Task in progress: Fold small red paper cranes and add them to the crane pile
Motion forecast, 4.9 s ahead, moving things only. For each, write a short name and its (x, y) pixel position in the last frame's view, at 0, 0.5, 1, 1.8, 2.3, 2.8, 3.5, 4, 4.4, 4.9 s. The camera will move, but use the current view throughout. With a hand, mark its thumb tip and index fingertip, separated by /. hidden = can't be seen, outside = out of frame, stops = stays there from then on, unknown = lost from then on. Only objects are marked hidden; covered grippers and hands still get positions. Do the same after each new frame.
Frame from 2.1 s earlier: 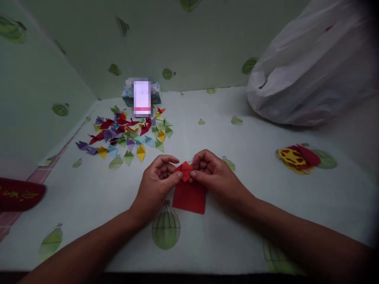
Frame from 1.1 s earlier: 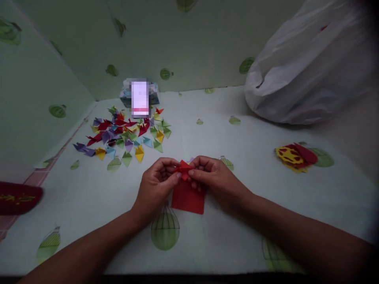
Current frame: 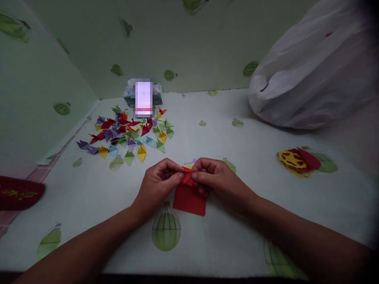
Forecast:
left hand: (185, 174)/(184, 172) (183, 174)/(186, 172) (182, 176)/(185, 176) (182, 166)/(184, 170) (186, 170)/(185, 175) (186, 169)/(186, 175) (187, 174)/(187, 169) stops
right hand: (190, 177)/(195, 178) (189, 177)/(196, 179) (188, 176)/(194, 179) (193, 172)/(197, 178) (190, 173)/(196, 179) (191, 171)/(194, 180) (189, 169)/(197, 178) (188, 170)/(196, 180) stops

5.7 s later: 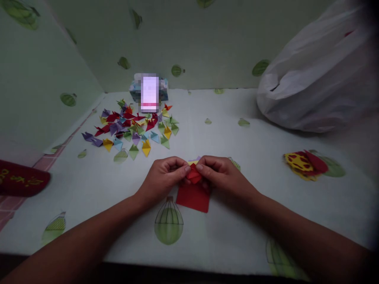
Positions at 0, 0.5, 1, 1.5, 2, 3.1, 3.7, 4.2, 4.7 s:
small partly folded red paper: (193, 174) (193, 173) (193, 171) (193, 167) (194, 168) (192, 165) (193, 170) (193, 173) (192, 176)
left hand: (193, 168)/(191, 173) (192, 165)/(191, 172) (192, 166)/(190, 173) (191, 163)/(192, 173) (194, 168)/(191, 174) (191, 165)/(189, 171) (191, 169)/(192, 165) (193, 170)/(192, 170) (193, 170)/(190, 173)

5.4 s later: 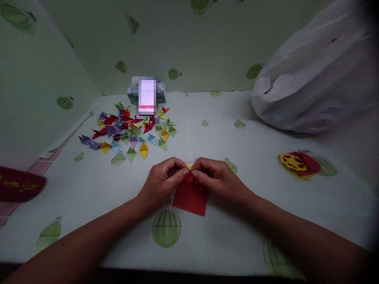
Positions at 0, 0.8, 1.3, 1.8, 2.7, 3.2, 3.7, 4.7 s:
small partly folded red paper: (189, 177) (190, 177) (190, 172) (189, 171) (190, 164) (188, 171) (191, 170) (190, 167)
left hand: (189, 171)/(187, 173) (191, 170)/(187, 175) (189, 171)/(187, 173) (186, 171)/(186, 170) (188, 170)/(184, 161) (189, 174)/(184, 163) (191, 175)/(188, 166) (187, 168)/(184, 165)
right hand: (192, 172)/(194, 180) (193, 172)/(195, 180) (194, 170)/(198, 178) (194, 167)/(198, 174) (194, 161)/(199, 169) (190, 167)/(194, 171) (193, 166)/(199, 172) (193, 168)/(200, 174)

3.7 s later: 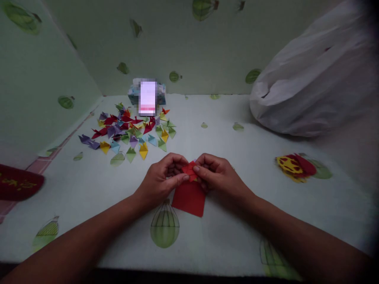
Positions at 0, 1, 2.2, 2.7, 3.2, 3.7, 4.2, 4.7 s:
small partly folded red paper: (190, 170) (189, 168) (187, 171) (185, 168) (186, 169) (186, 169) (188, 172) (187, 178)
left hand: (190, 176)/(187, 167) (186, 168)/(183, 165) (187, 169)/(181, 171) (184, 167)/(178, 169) (186, 169)/(178, 163) (187, 168)/(184, 165) (190, 172)/(183, 162) (188, 169)/(186, 177)
right hand: (192, 167)/(197, 173) (192, 168)/(198, 175) (189, 169)/(195, 177) (190, 166)/(191, 175) (189, 168)/(194, 177) (190, 166)/(194, 176) (191, 172)/(195, 175) (192, 176)/(194, 181)

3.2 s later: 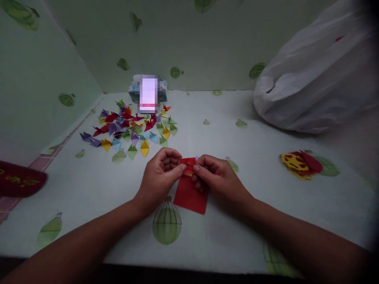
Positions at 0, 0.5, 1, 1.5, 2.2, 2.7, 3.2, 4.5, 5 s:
small partly folded red paper: (188, 166) (188, 167) (190, 170) (189, 175) (189, 177) (190, 177) (190, 178) (193, 170) (192, 171)
left hand: (188, 166)/(180, 160) (189, 165)/(186, 162) (192, 169)/(185, 159) (190, 166)/(188, 174) (193, 168)/(190, 176) (194, 170)/(191, 175) (194, 170)/(190, 175) (189, 170)/(189, 167) (187, 170)/(189, 167)
right hand: (191, 165)/(196, 174) (192, 163)/(196, 174) (193, 169)/(198, 172) (194, 174)/(197, 178) (194, 177)/(196, 181) (195, 177)/(197, 180) (195, 178)/(197, 180) (197, 163)/(200, 171) (195, 164)/(199, 171)

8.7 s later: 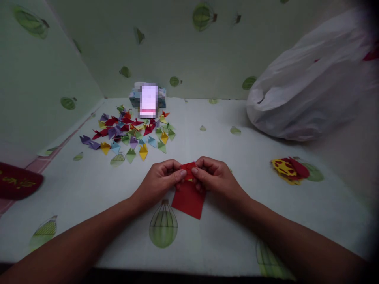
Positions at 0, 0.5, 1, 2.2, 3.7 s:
left hand: (189, 172)/(184, 178) (189, 172)/(185, 177) (186, 169)/(185, 166) (188, 173)/(187, 169) (188, 173)/(185, 172)
right hand: (190, 169)/(196, 175) (189, 172)/(193, 171) (188, 173)/(189, 170) (191, 171)/(192, 169) (191, 173)/(192, 174)

